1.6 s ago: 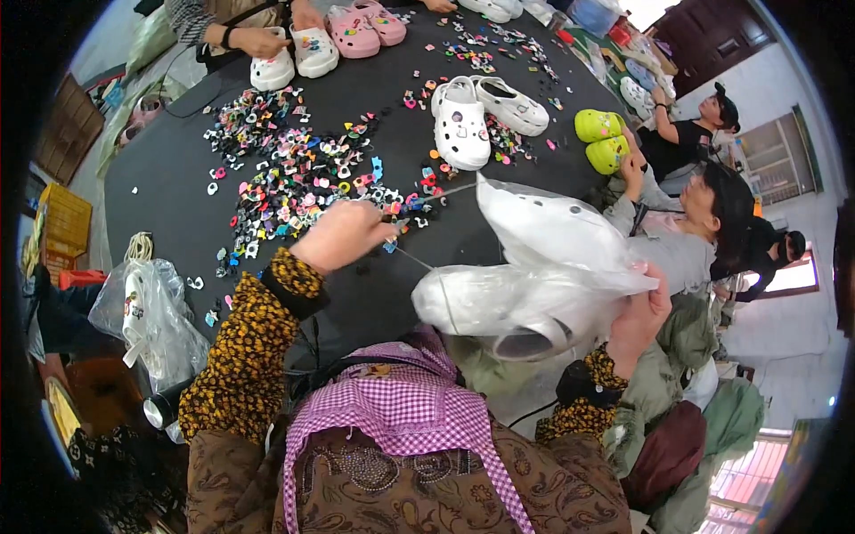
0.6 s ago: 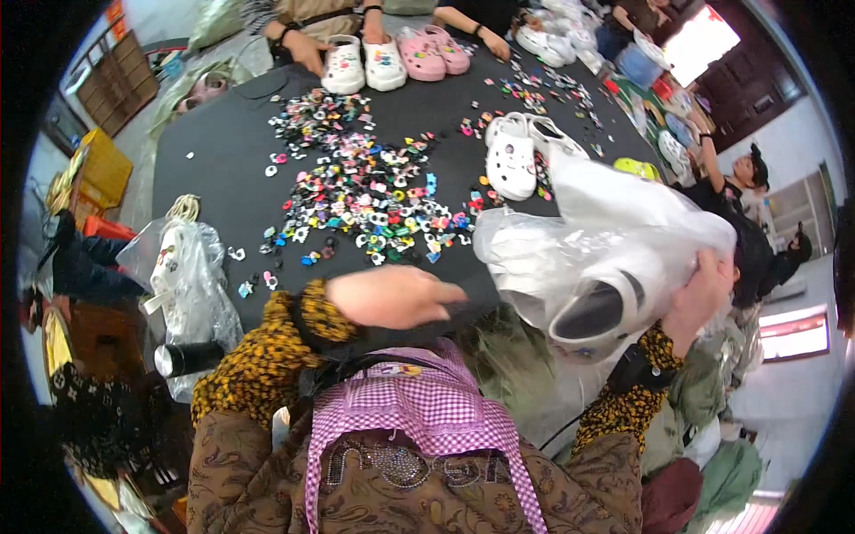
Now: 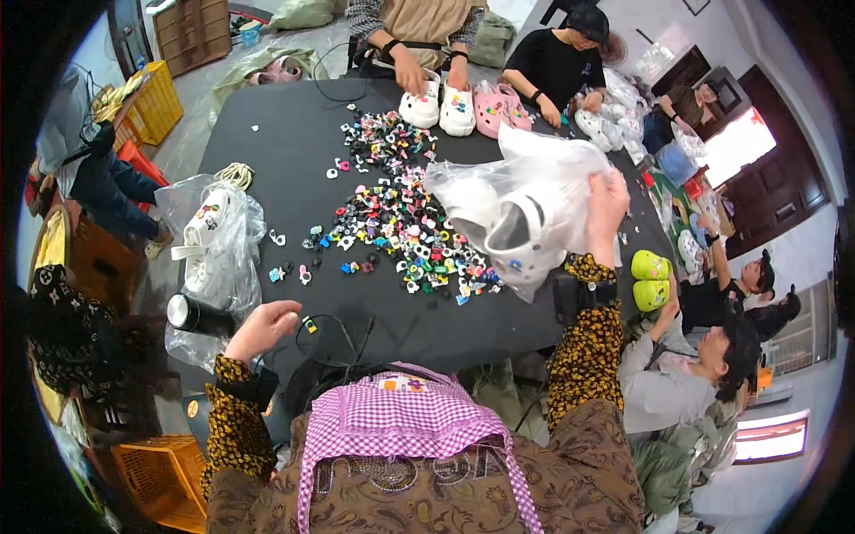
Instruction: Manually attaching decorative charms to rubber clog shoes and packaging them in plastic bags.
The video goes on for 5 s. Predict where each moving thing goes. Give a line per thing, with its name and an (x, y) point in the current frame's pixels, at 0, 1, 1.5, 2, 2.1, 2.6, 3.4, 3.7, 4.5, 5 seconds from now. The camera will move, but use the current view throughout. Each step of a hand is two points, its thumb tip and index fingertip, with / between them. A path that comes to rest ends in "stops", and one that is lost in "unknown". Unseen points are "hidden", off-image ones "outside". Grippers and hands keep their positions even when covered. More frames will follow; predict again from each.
clear plastic bag with printed logo: (558, 167) (592, 226) (518, 164) (291, 232) (309, 234) (328, 293) (325, 303) (325, 306) (327, 302) (349, 275)
bagged pair of white clogs: (501, 224) (475, 215) (420, 222) (420, 222) (420, 222) (420, 222) (420, 222) (420, 222) (466, 195) (454, 213)
white clog with charms: hidden hidden hidden hidden hidden (307, 289) (294, 296) (296, 301) (300, 297) (323, 276)
white clog with charms: hidden hidden hidden hidden hidden (343, 259) (336, 265) (336, 270) (340, 264) (357, 239)
left hand: (292, 316)/(298, 309) (324, 305)/(327, 300) (325, 273)/(329, 262) (237, 262)/(288, 240) (238, 257)/(285, 241) (258, 276)/(275, 271) (255, 288)/(263, 282) (262, 288)/(259, 283) (276, 291)/(265, 288) (304, 285)/(302, 284)
right hand: (591, 174)/(591, 168) (656, 213)/(660, 200) (633, 132)/(627, 122) (389, 284)/(366, 286) (388, 305)/(367, 316) (384, 339)/(367, 331) (410, 318)/(398, 307) (417, 299)/(409, 295) (452, 238)/(449, 221) (411, 307)/(418, 306)

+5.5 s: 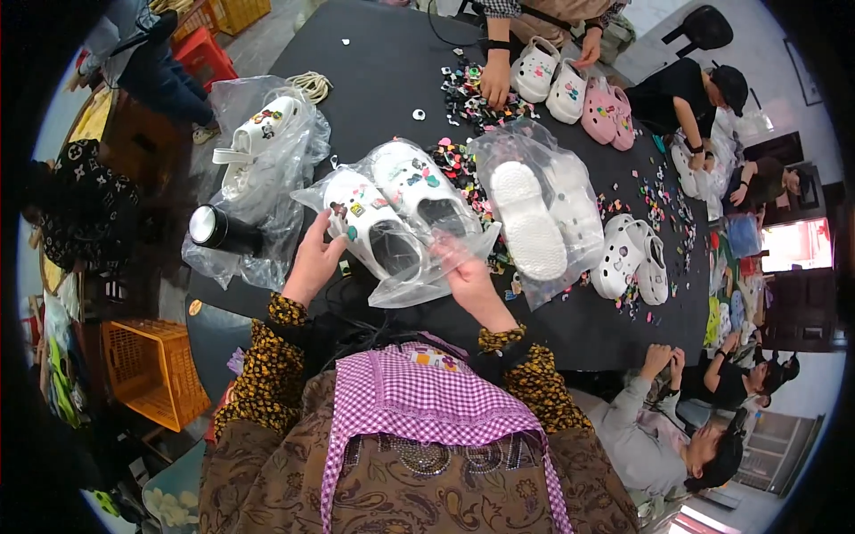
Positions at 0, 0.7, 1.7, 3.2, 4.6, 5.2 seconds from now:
clear plastic bag with printed logo: (401, 230) (414, 236) (363, 205) (324, 188) stops
bagged pair of white clogs: (541, 214) (541, 214) (541, 214) (541, 214) (581, 202) (570, 206)
white clog with charms: (371, 227) (388, 254) (466, 258) (379, 186) (390, 174) (404, 195)
white clog with charms: (426, 198) (429, 203) (514, 209) (446, 230) (407, 232) (394, 254)
left hand: (342, 238)/(329, 211) (324, 209)/(322, 200) (258, 141)/(264, 141) (351, 220)/(347, 206) (371, 212)/(381, 199) (357, 233)/(376, 207)
right hand: (440, 265)/(433, 244) (443, 252)/(443, 237) (527, 269)/(527, 251) (430, 263)/(419, 247) (587, 222)/(601, 201) (575, 235)/(582, 218)

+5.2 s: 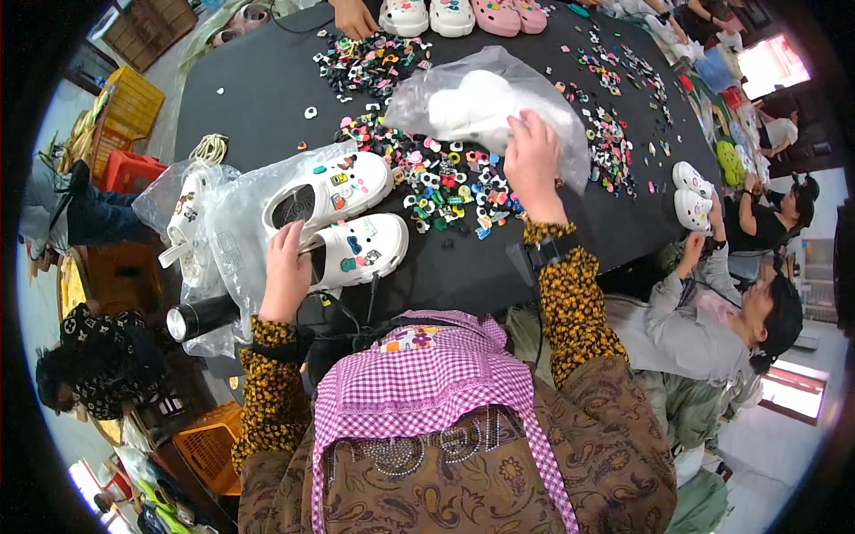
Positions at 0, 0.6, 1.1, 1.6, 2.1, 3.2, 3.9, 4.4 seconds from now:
bagged pair of white clogs: (490, 115) (487, 136) stops
left hand: (299, 255)/(301, 224) (241, 272)/(236, 237) (333, 256)/(330, 251) (353, 236)/(360, 229) stops
right hand: (514, 141)/(512, 121) (476, 198)/(473, 187) (450, 243)/(451, 233) (394, 230)/(387, 226) (392, 228)/(395, 223) (375, 242)/(369, 225) (372, 244)/(368, 238) (403, 226)/(402, 221)

